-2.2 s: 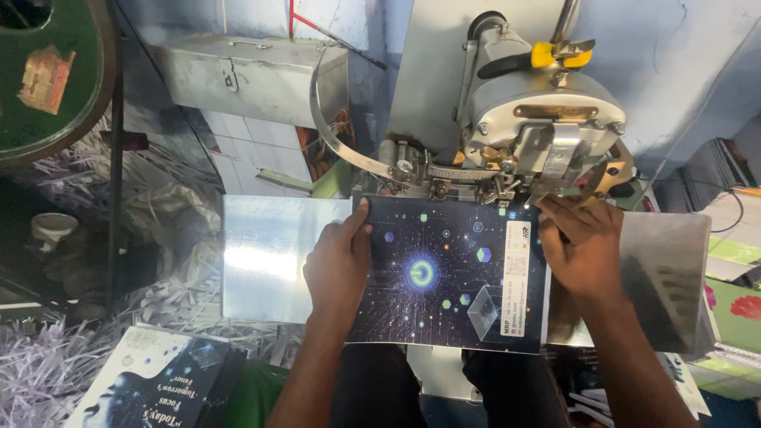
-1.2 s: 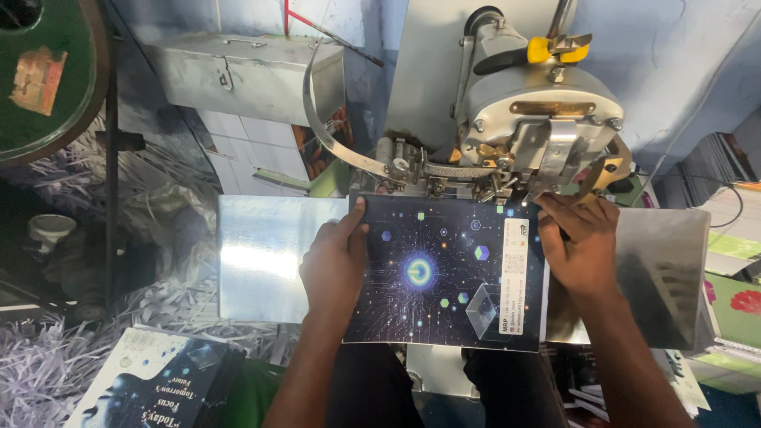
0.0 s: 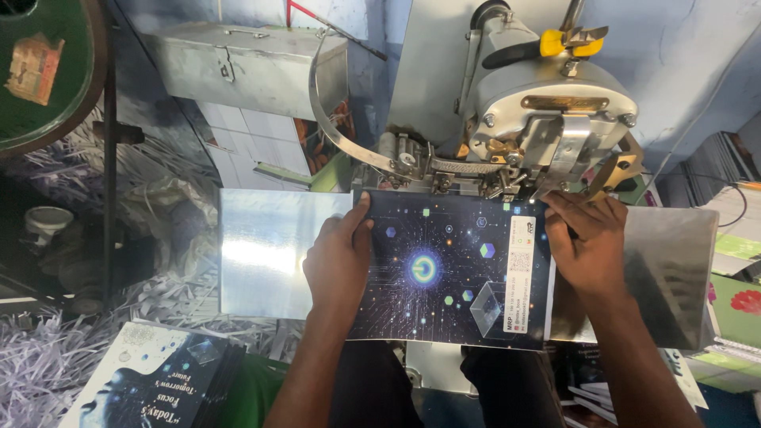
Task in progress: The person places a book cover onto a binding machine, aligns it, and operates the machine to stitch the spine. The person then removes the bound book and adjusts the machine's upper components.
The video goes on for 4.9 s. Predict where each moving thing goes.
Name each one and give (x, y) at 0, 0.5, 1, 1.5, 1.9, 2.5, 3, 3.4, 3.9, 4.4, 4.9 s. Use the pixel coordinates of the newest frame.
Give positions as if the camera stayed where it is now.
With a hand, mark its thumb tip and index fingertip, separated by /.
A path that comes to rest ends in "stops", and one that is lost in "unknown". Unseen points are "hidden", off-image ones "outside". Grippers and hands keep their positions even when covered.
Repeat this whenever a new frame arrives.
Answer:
dark blue notebook with glowing face cover: (452, 269) (462, 269) (492, 270) (513, 272) (514, 271) (517, 270) (524, 273) (529, 273) (549, 273) (559, 275) (569, 277)
left hand: (367, 223)/(365, 202) (378, 224)/(379, 202) (409, 225)/(409, 202) (427, 227)/(426, 202) (432, 227)/(430, 203) (435, 228)/(431, 203) (433, 236)/(435, 206) (437, 237)/(440, 208) (455, 238)/(458, 208) (466, 238)/(469, 207) (479, 240)/(481, 209)
right hand: (550, 218)/(545, 198) (557, 218)/(552, 194) (527, 219)/(537, 189) (542, 220)/(554, 192) (548, 220)/(558, 194) (550, 220)/(559, 195) (559, 222)/(568, 194) (562, 221)/(572, 191) (527, 226)/(539, 194) (534, 226)/(540, 197) (545, 228)/(550, 195)

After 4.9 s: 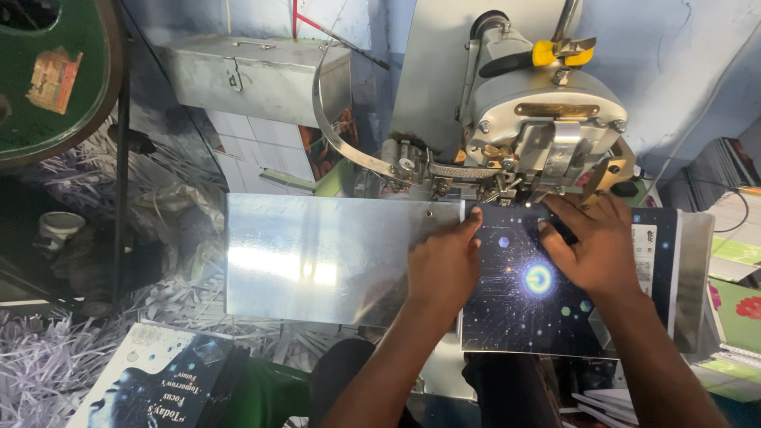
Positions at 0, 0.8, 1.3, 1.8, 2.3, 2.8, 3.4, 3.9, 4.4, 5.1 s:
dark blue notebook with glowing face cover: (566, 279) (582, 279) (583, 278) (585, 278) (595, 280) (631, 281) outside outside outside outside
left hand: (477, 243)/(479, 212) (492, 246)/(495, 216) (494, 247)/(496, 216) (494, 247)/(496, 215) (496, 255)/(498, 217) (521, 270)/(518, 209) (631, 288)/(611, 235) (685, 300)/(663, 219) (668, 283)/(643, 230) (623, 228)/(621, 251)
right hand: (542, 231)/(547, 199) (557, 233)/(561, 200) (560, 233)/(562, 200) (561, 233)/(563, 201) (569, 242)/(566, 199) (622, 254)/(633, 193) (751, 252)/outside outside (745, 261)/(760, 272) (631, 270)/(643, 247)

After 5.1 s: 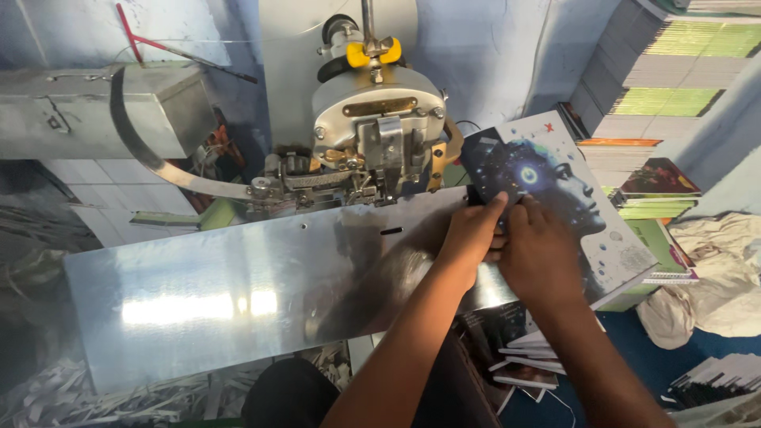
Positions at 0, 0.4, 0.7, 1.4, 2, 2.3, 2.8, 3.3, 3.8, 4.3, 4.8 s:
dark blue notebook with glowing face cover: (559, 214) (551, 210) (549, 222) (557, 223) (641, 223) (621, 245) (556, 303) stops
left hand: (501, 199)/(507, 219) (498, 210)/(502, 223) (500, 209)/(504, 224) (498, 208)/(502, 224) (503, 214)/(508, 225) (502, 219)/(506, 227) (506, 221)/(510, 228) (505, 224)/(509, 228) (469, 226)/(473, 224) (400, 243)/(406, 237) (272, 296)/(270, 284)
right hand: (511, 236)/(516, 214) (497, 258)/(522, 237) (569, 267)/(603, 258) (600, 293)/(603, 272) (671, 299)/(677, 286) (652, 305)/(657, 294) (629, 314)/(622, 326) (650, 240)/(640, 244) (525, 224)/(538, 202) (420, 257)/(432, 211) (416, 253)/(433, 206)

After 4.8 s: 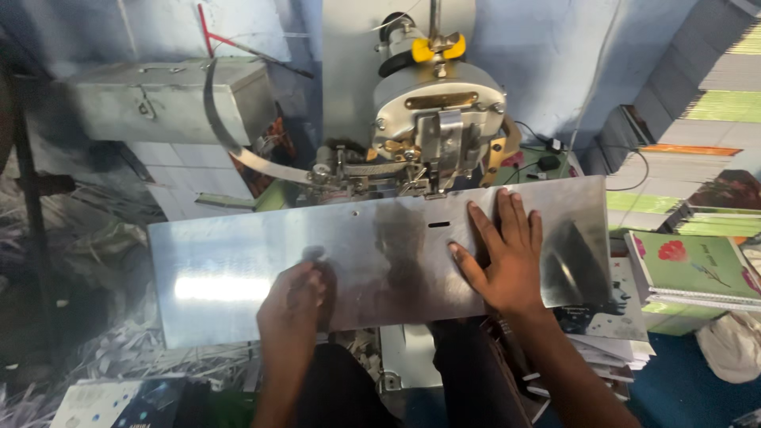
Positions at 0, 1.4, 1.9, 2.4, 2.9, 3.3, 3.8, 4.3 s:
dark blue notebook with glowing face cover: (117, 404) outside (84, 425) (100, 291) (221, 307) (282, 298) (298, 295) (311, 291)
left hand: (312, 283)/(310, 271) (188, 412)/(153, 391) (103, 416)/(91, 416) (96, 312)/(80, 299) (285, 332)/(280, 297) (346, 351)/(347, 312) (289, 260)/(270, 218) (286, 252)/(272, 220)
right hand: (454, 250)/(473, 205) (455, 247)/(475, 203) (457, 248)/(476, 204) (459, 250)/(466, 219) (400, 252)/(383, 259) (370, 275)/(361, 269) (384, 278)/(379, 263) (397, 275)/(390, 257)

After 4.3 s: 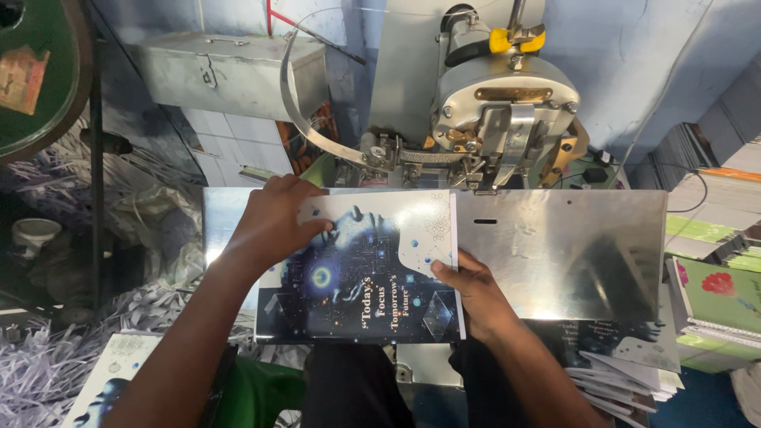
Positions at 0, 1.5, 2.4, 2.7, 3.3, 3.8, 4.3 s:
dark blue notebook with glowing face cover: (360, 267) (361, 256) (276, 267) (242, 256) (201, 273) (178, 235) (193, 245)
left hand: (329, 229)/(318, 196) (283, 267)/(294, 250) (205, 303)/(214, 281) (176, 302)/(187, 281) (101, 299)/(115, 285) outside/(74, 246) (69, 226)/(80, 215)
right hand: (435, 266)/(427, 247) (443, 260)/(433, 244) (421, 262)/(399, 241) (373, 306)/(364, 268) (332, 325)/(333, 313) (294, 288)/(287, 274) (316, 248)/(304, 242)

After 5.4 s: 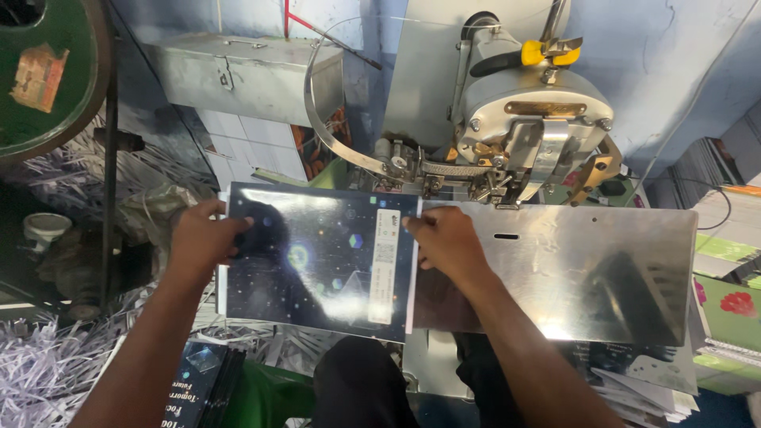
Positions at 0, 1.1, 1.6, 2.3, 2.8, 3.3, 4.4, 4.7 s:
dark blue notebook with glowing face cover: (319, 259) (381, 264) (417, 268) (433, 271) (439, 272) (439, 270) (486, 271) (494, 273)
left hand: (248, 222)/(238, 218) (309, 229)/(287, 226) (344, 230)/(323, 223) (360, 235)/(339, 226) (364, 237)/(354, 209) (363, 234)/(354, 207) (411, 236)/(404, 209) (420, 237)/(412, 209)
right hand: (408, 222)/(410, 229) (468, 225)/(472, 242) (504, 228)/(506, 235) (524, 242)/(528, 201) (526, 242)/(534, 202) (528, 240)/(533, 201) (535, 245)/(538, 194) (543, 245)/(547, 197)

